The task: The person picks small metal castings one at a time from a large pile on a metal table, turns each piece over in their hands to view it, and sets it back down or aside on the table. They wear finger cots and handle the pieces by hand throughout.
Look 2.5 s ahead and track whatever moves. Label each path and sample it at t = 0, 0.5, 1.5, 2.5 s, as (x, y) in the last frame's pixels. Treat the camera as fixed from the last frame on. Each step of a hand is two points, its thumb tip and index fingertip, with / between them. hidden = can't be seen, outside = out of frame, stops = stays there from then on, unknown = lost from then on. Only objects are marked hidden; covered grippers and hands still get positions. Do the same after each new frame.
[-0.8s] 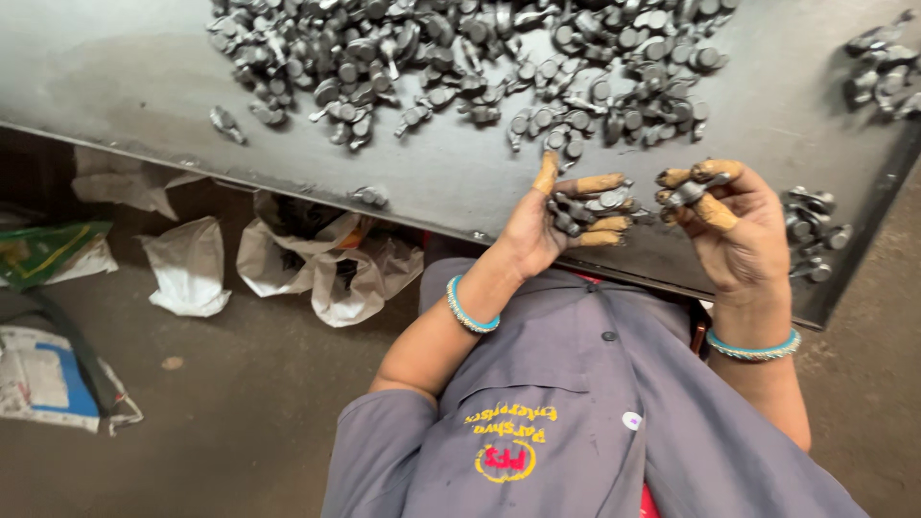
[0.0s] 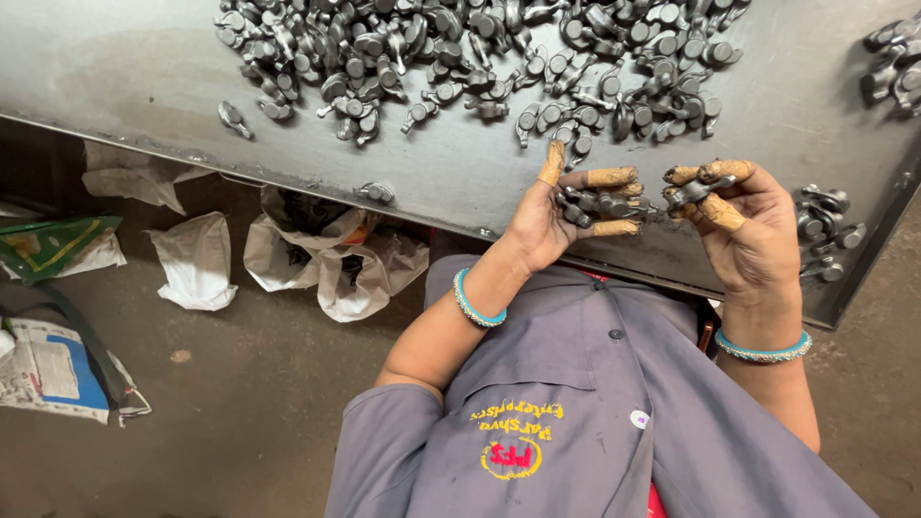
bunch of small metal castings: (597, 206) (588, 218) (565, 206) (517, 173)
left hand: (552, 143)/(627, 174) (573, 167)/(612, 187) (549, 156)/(591, 177) (533, 140)/(527, 104)
right hand: (714, 200)/(715, 181) (651, 214)/(647, 188) (735, 173)/(701, 167) (654, 175)/(671, 159)

